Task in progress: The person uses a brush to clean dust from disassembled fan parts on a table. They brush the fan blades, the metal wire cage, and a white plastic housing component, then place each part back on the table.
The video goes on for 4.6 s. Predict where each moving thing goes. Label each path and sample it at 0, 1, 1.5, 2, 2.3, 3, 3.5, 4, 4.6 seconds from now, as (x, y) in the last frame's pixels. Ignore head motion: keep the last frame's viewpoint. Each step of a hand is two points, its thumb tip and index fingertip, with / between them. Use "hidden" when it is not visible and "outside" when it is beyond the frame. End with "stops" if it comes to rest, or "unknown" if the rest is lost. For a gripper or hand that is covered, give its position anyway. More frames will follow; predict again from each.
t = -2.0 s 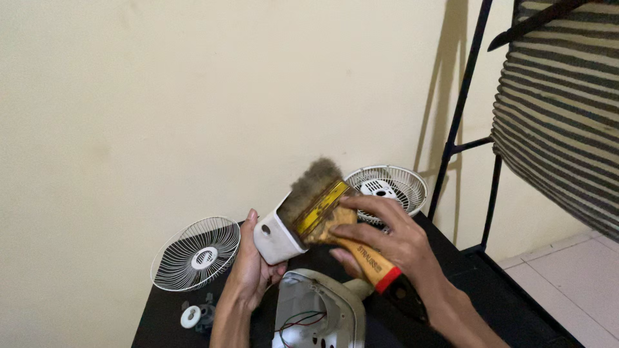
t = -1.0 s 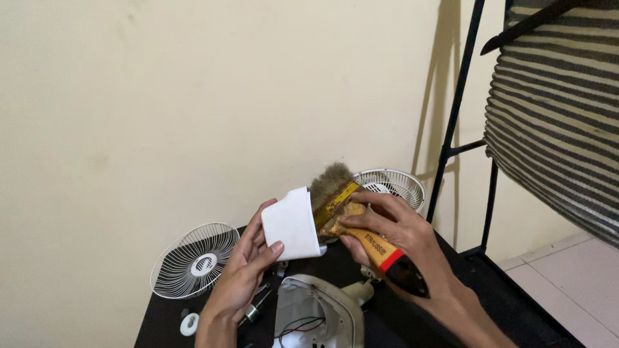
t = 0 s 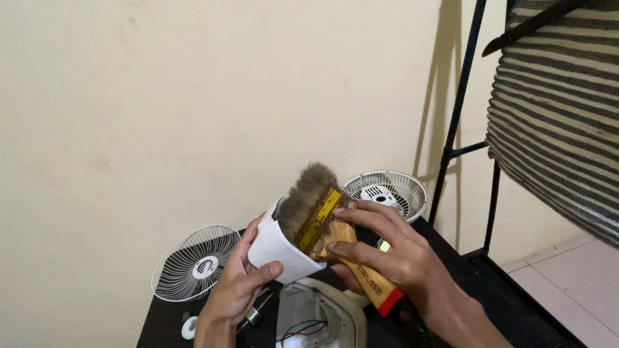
wide paintbrush with wooden handle: (340, 237) (351, 229) (346, 237) (353, 232) (347, 235) (343, 240) (337, 243) (354, 227) (347, 234)
left hand: (283, 264)/(273, 215) (285, 268)/(272, 221) (296, 275)/(274, 207) (289, 271)/(264, 205) (298, 271)/(273, 207) (281, 250)/(269, 207) (266, 229)/(276, 216) (271, 244)/(268, 216) (301, 266)/(282, 218)
right hand: (336, 267)/(331, 249) (343, 250)/(344, 235) (340, 259)/(339, 238) (347, 253)/(348, 235) (340, 259)/(339, 237) (331, 260)/(334, 243) (327, 264)/(331, 245) (340, 250)/(344, 231) (334, 257)/(338, 240)

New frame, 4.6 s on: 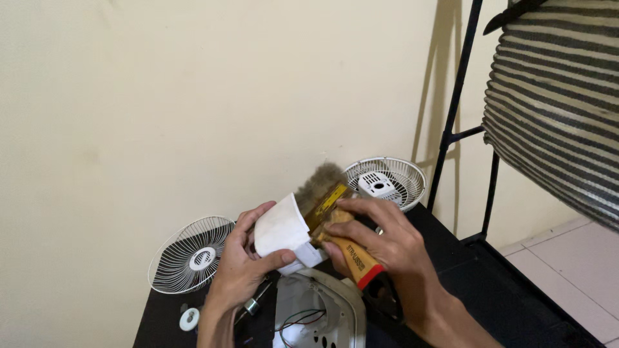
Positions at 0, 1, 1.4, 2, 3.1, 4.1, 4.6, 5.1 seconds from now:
wide paintbrush with wooden handle: (339, 224) (361, 209) (338, 233) (340, 235) (338, 231) (367, 207) (334, 234) (340, 230)
white plastic fan housing: (285, 233) (280, 232) (284, 235) (281, 235) (278, 248) (271, 235) (269, 234) (261, 229)
left hand: (295, 258)/(275, 210) (283, 266)/(263, 204) (295, 268)/(271, 203) (292, 272)/(269, 205) (253, 236)/(276, 223) (256, 239)/(256, 215) (262, 248)/(259, 210) (250, 247)/(266, 215)
right hand: (327, 248)/(331, 231) (350, 225)/(354, 211) (323, 255)/(326, 235) (328, 252)/(331, 235) (330, 259)/(330, 240) (357, 224)/(362, 210) (331, 246)/(328, 236) (349, 231)/(342, 219)

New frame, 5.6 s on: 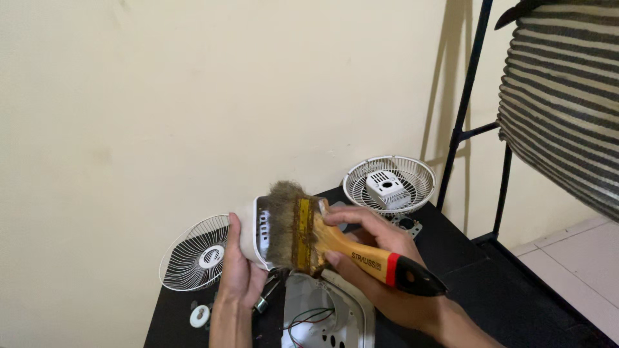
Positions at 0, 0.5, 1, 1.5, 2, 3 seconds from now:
wide paintbrush with wooden handle: (329, 244) (323, 254) (342, 242) (328, 259) (310, 273) (310, 271)
left hand: (229, 218)/(266, 210) (233, 219)/(266, 209) (222, 220)/(259, 208) (247, 235)/(273, 205) (239, 238)/(256, 192) (229, 231)/(252, 194)
right hand: (329, 256)/(329, 218) (332, 276)/(313, 237) (352, 257)/(335, 222) (332, 274)/(313, 245) (306, 299)/(291, 267) (312, 306)/(291, 286)

